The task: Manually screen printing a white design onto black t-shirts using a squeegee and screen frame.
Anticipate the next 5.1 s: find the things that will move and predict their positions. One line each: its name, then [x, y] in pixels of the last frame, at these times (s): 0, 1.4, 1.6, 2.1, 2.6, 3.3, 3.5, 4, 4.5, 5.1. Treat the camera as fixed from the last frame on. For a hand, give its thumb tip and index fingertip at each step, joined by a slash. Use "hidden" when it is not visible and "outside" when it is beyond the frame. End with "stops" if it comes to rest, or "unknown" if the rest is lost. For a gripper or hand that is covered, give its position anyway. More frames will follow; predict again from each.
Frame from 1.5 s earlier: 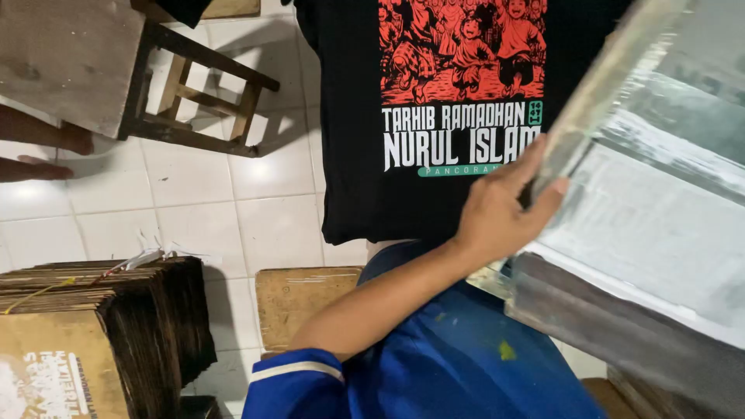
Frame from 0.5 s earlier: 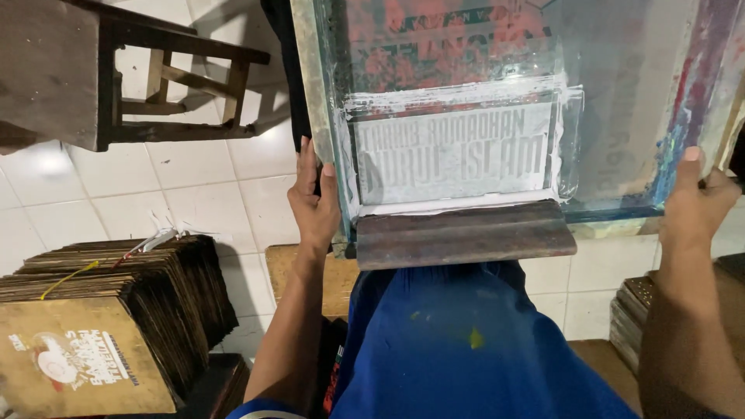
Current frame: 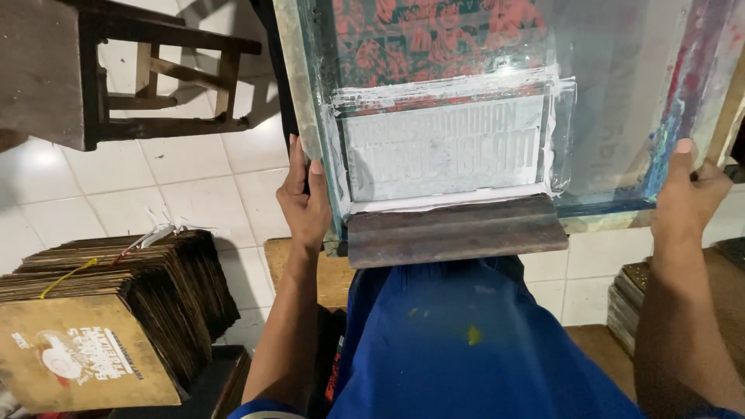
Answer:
right hand: [687, 142]/[685, 181] [691, 152]/[667, 160] [683, 148]/[681, 171] [684, 196]/[639, 160] [617, 189]/[604, 187] [610, 194]/[604, 191] [609, 198]/[606, 194] stops

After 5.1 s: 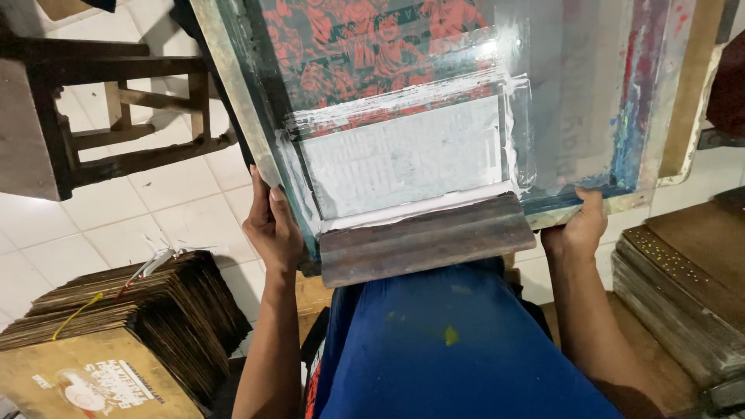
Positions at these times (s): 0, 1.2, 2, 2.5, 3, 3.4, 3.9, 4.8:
screen printing frame: [448, 93] [449, 108] [451, 113] [449, 109] [450, 111] [450, 111] [444, 133] [430, 132]
wooden squeegee: [426, 241] [430, 240] [431, 239] [433, 239] [431, 240] [428, 239] [427, 190] [436, 179]
right hand: [575, 192]/[574, 187] [573, 192]/[568, 183] [571, 192]/[568, 192] [575, 193]/[573, 193] [567, 194]/[565, 192] [593, 219]/[638, 218] [411, 221]/[406, 198] [414, 201]/[408, 183]

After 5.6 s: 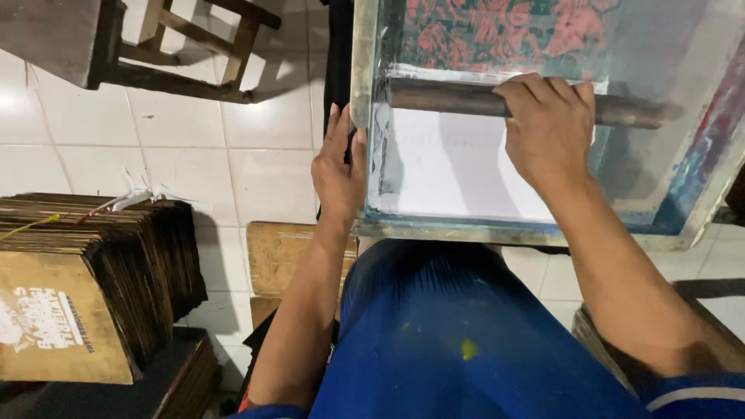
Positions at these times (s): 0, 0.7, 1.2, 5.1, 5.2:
screen printing frame: [549, 102] [541, 112] [551, 122] [626, 117] [610, 117]
wooden squeegee: [521, 102] [520, 108] [498, 213] [523, 255] [517, 251]
left hand: [360, 138]/[348, 110] [358, 138]/[346, 113] [361, 139]/[350, 112] [426, 152]/[416, 120] [416, 151]/[405, 120]
right hand: [508, 118]/[499, 106] [515, 121]/[499, 102] [487, 209]/[479, 204] outside outside

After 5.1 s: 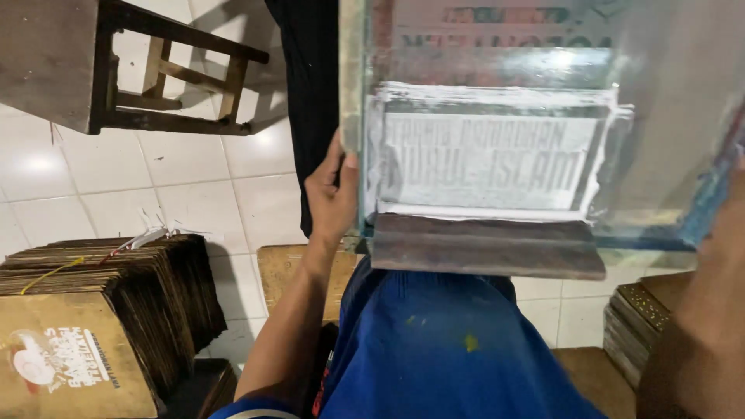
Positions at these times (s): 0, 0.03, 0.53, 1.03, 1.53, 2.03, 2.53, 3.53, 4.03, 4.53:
screen printing frame: [553, 99] [539, 101] [517, 94] [513, 93] [515, 97] [516, 95] [516, 99] [503, 89] [508, 93] [510, 104]
wooden squeegee: [487, 247] [481, 243] [470, 226] [469, 225] [470, 226] [474, 216] [471, 224] [466, 222] [469, 223] [472, 234]
left hand: [354, 156]/[344, 127] [344, 157]/[335, 129] [338, 152]/[323, 128] [337, 152]/[322, 128] [336, 153]/[322, 128] [338, 149]/[324, 120] [338, 149]/[324, 126] [335, 148]/[323, 126] [336, 150]/[323, 125] [336, 154]/[324, 131]
right hand: [732, 157]/[707, 162] [732, 157]/[707, 162] [692, 125]/[700, 165] [687, 124]/[685, 129] [685, 124]/[685, 128] unknown

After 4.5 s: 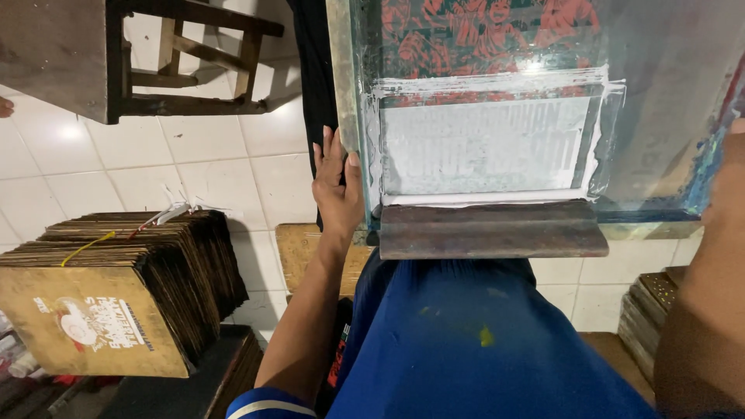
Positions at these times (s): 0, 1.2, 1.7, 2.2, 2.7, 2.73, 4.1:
screen printing frame: [545, 93] [544, 97] [546, 82] [544, 69] [539, 84] [543, 84] [548, 85]
wooden squeegee: [492, 230] [503, 173] [513, 79] [516, 109] [496, 211] [499, 200] [486, 227]
right hand: [741, 140]/[726, 153] [492, 185]/[488, 166] [488, 93]/[492, 68] [498, 115]/[483, 101] [481, 219]/[473, 207] [487, 207]/[477, 192] [692, 158]/outside

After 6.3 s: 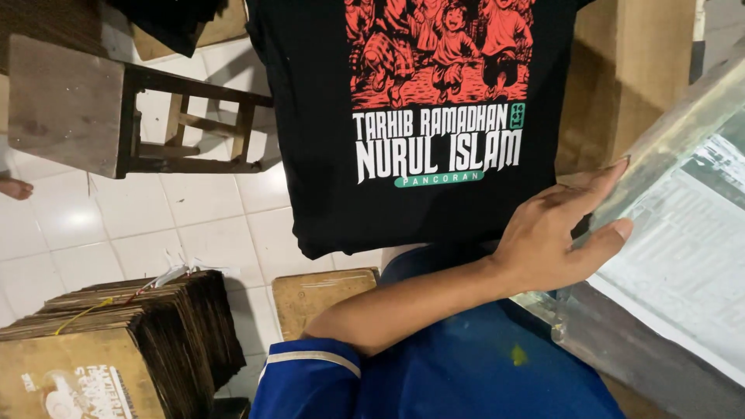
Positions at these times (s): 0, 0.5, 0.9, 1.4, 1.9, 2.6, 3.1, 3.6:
screen printing frame: [693, 227] [726, 252] [631, 105] [516, 37] [512, 46] [513, 55] stops
wooden squeegee: [652, 355] [660, 385] [547, 258] [463, 191] [462, 193] stops
left hand: [624, 229]/[623, 164] [641, 239]/[638, 149] [413, 132]/[406, 93] [333, 118]/[315, 94] stops

